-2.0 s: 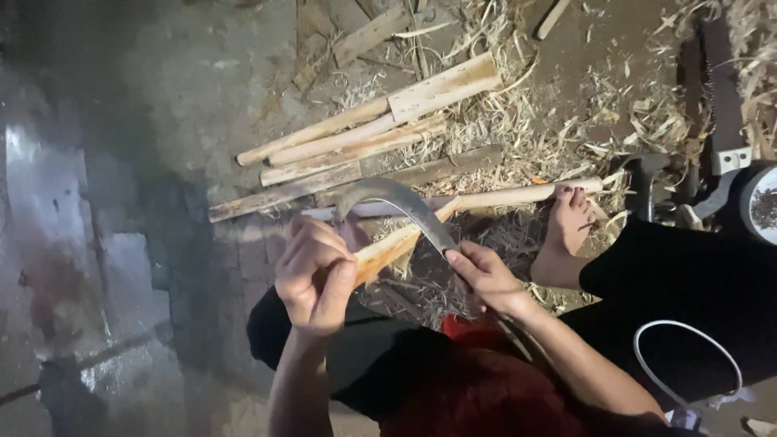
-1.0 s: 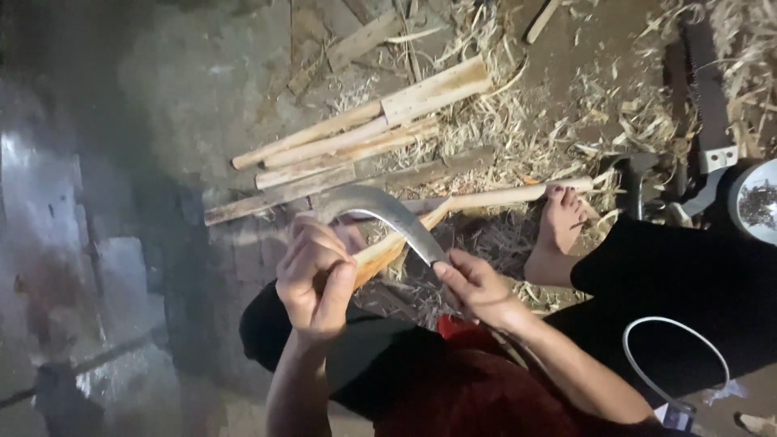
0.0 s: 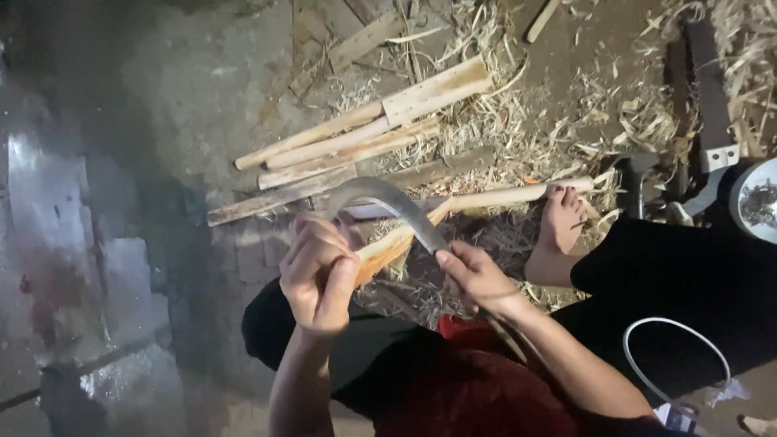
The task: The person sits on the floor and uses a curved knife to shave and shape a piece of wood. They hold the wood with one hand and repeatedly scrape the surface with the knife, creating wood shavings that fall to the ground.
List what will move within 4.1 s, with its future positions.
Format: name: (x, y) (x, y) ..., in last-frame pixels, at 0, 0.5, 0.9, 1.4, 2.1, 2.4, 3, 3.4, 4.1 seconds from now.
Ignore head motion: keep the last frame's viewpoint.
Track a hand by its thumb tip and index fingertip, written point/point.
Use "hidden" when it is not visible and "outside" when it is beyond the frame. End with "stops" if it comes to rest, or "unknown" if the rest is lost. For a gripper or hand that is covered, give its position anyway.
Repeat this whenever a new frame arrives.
curved sickle knife: (429, 235) (423, 248) (423, 245) (433, 229) (433, 228) (457, 218) (421, 225) (410, 230) (454, 220)
flat orange-streaked wooden slat: (388, 248) (383, 248) (384, 248) (386, 245) (380, 248) (357, 249) (355, 255) (356, 250) (360, 245)
left hand: (353, 248)/(353, 273) (348, 254)/(345, 273) (359, 250)/(350, 280) (338, 241)/(345, 273) (315, 247)/(331, 269) (260, 258)/(291, 276) (240, 309)/(271, 305) (239, 312)/(271, 297) (386, 218)/(375, 217)
right hand: (441, 252)/(446, 273) (432, 267)/(437, 286) (432, 263)/(438, 279) (440, 247)/(444, 266) (440, 240)/(446, 257) (460, 230)/(461, 235) (431, 235)/(435, 235) (418, 244)/(422, 252) (453, 227)/(452, 221)

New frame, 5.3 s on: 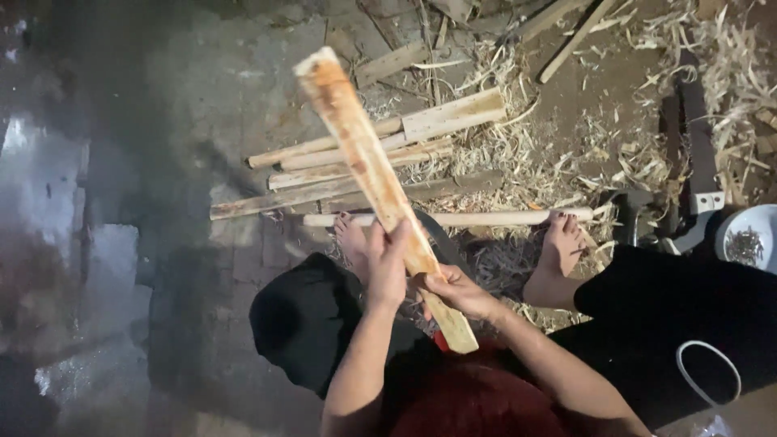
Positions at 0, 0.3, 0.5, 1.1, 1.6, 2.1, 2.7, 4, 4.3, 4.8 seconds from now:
curved sickle knife: (447, 246) (400, 219) (408, 221) (442, 238) (442, 237) (489, 286) (489, 286) (450, 241) (437, 249) (422, 240)
flat orange-streaked wooden slat: (386, 198) (420, 198) (434, 204) (409, 215) (417, 233) (431, 291) (427, 258) (370, 252) (382, 244) (390, 243)
left hand: (403, 225)/(390, 212) (440, 239)/(428, 236) (450, 244)/(438, 243) (437, 233)/(423, 223) (429, 240)/(411, 217) (442, 290)/(453, 267) (442, 278)/(441, 251) (327, 251)/(333, 241) (326, 253)/(331, 232) (313, 266)/(331, 249)
right hand: (425, 277)/(423, 283) (425, 266)/(426, 270) (420, 273)/(426, 263) (421, 283)/(426, 233) (416, 269)/(424, 232) (465, 229)/(474, 193) (460, 247)/(458, 237) (453, 259)/(457, 246) (457, 250)/(442, 256) (433, 286)/(417, 263)

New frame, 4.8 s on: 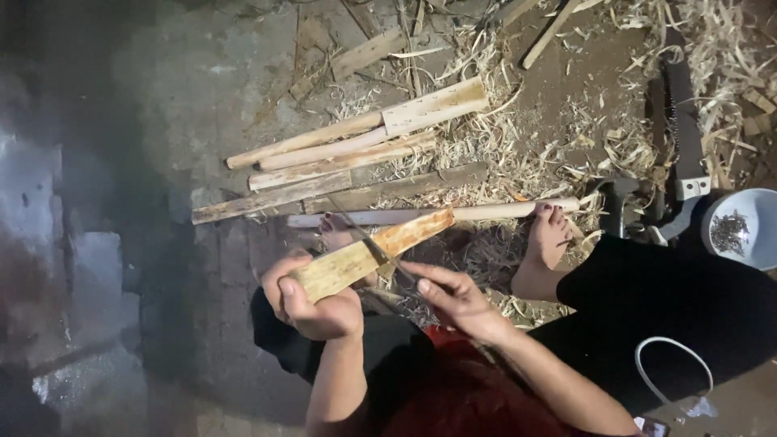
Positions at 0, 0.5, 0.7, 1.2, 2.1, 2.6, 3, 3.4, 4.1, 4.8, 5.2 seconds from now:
curved sickle knife: (392, 261) (374, 294) (384, 263) (392, 281) (393, 284) (405, 257) (402, 257) (408, 251) (413, 246) (398, 268) (405, 260)
left hand: (286, 285)/(304, 264) (280, 300)/(301, 274) (275, 293)/(289, 269) (290, 283)/(300, 266) (286, 286)/(293, 265) (287, 282)/(296, 264) (281, 267)/(285, 256) (280, 259)/(283, 248) (279, 263)/(295, 257) (275, 265)/(280, 256) (277, 261)/(276, 248)
right hand: (420, 289)/(402, 265) (415, 325)/(392, 303) (413, 291)/(394, 270) (420, 305)/(401, 287) (417, 307)/(407, 295) (422, 275)/(429, 290) (413, 280)/(419, 281) (417, 265)/(423, 269) (424, 261)/(425, 265) (410, 287)/(417, 280) (419, 279)/(419, 279)

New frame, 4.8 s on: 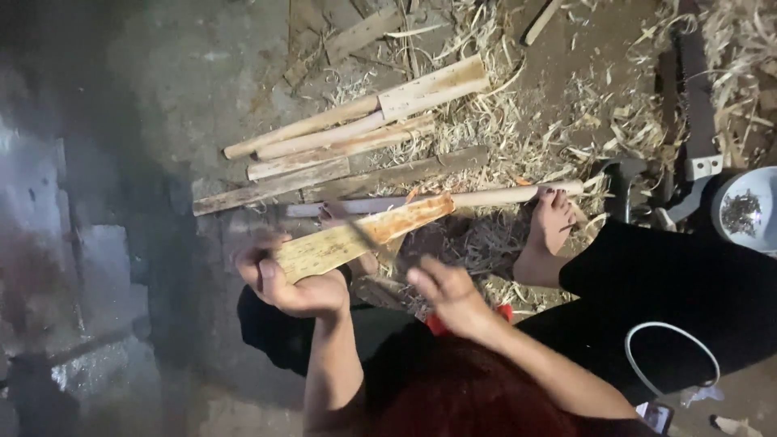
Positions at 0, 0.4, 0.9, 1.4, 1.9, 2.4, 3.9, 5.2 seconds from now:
curved sickle knife: (391, 261) (398, 253) (383, 284) (405, 241) (399, 254) (386, 264) (392, 261) (389, 253)
left hand: (269, 258)/(275, 249) (272, 254)/(271, 241) (270, 259)/(272, 245) (269, 252)/(276, 242) (270, 251)/(285, 237) (268, 247)/(280, 240) (265, 245)/(286, 236) (248, 247)/(262, 242)
right hand: (409, 281)/(417, 274) (418, 273)/(419, 273) (401, 304)/(406, 296) (415, 258)/(425, 254) (412, 266)/(417, 268) (402, 287)/(411, 285) (405, 283)/(416, 270) (412, 260)/(401, 264)

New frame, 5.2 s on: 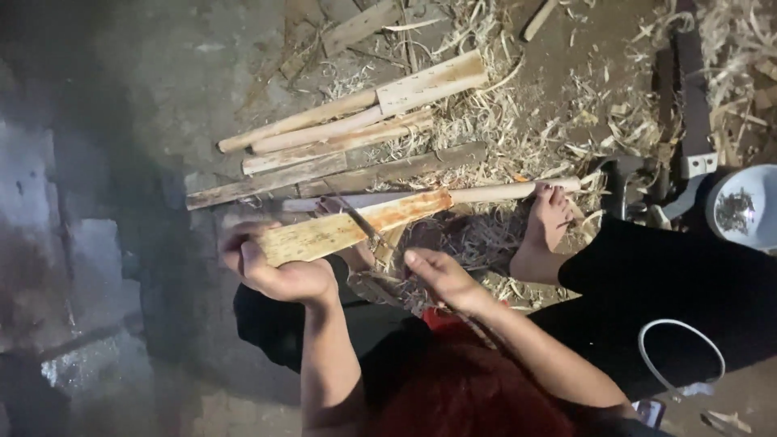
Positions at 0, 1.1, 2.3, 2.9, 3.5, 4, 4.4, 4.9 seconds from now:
curved sickle knife: (388, 246) (382, 264) (390, 252) (393, 256) (383, 268) (399, 246) (418, 237) (395, 246)
right hand: (412, 253)/(400, 258) (401, 275)/(406, 292) (407, 266)/(414, 282) (411, 265)/(412, 279) (404, 277)/(407, 285) (421, 258)/(424, 274) (418, 252)/(427, 262) (408, 264)/(414, 272)

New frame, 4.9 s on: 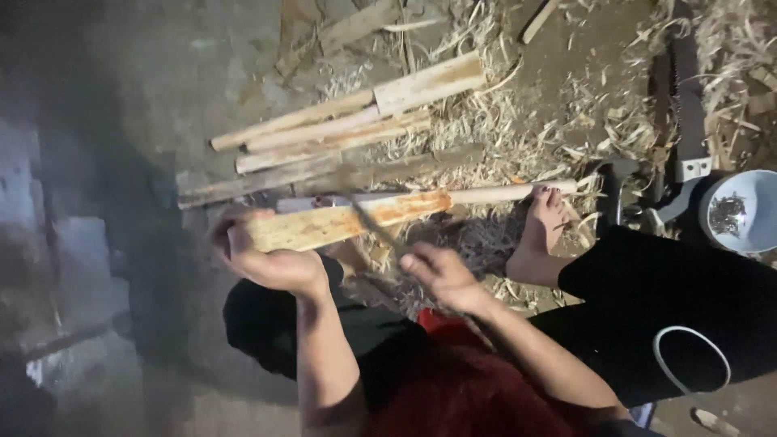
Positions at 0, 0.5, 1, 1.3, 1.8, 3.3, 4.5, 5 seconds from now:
curved sickle knife: (391, 243) (375, 269) (399, 246) (407, 239) (391, 263) (401, 240) (415, 231) (445, 220)
left hand: (249, 233)/(262, 224) (231, 229)/(257, 226) (254, 238)/(267, 233) (253, 240)/(271, 226) (259, 250)/(273, 239) (242, 231)/(255, 227) (241, 242)/(265, 233) (249, 228)/(264, 221)
right hand: (404, 261)/(409, 270) (396, 285)/(403, 290) (419, 262)/(422, 279) (423, 251)/(425, 269) (408, 275)/(415, 288) (413, 259)/(416, 272) (421, 259)/(428, 252) (442, 239)/(451, 240)

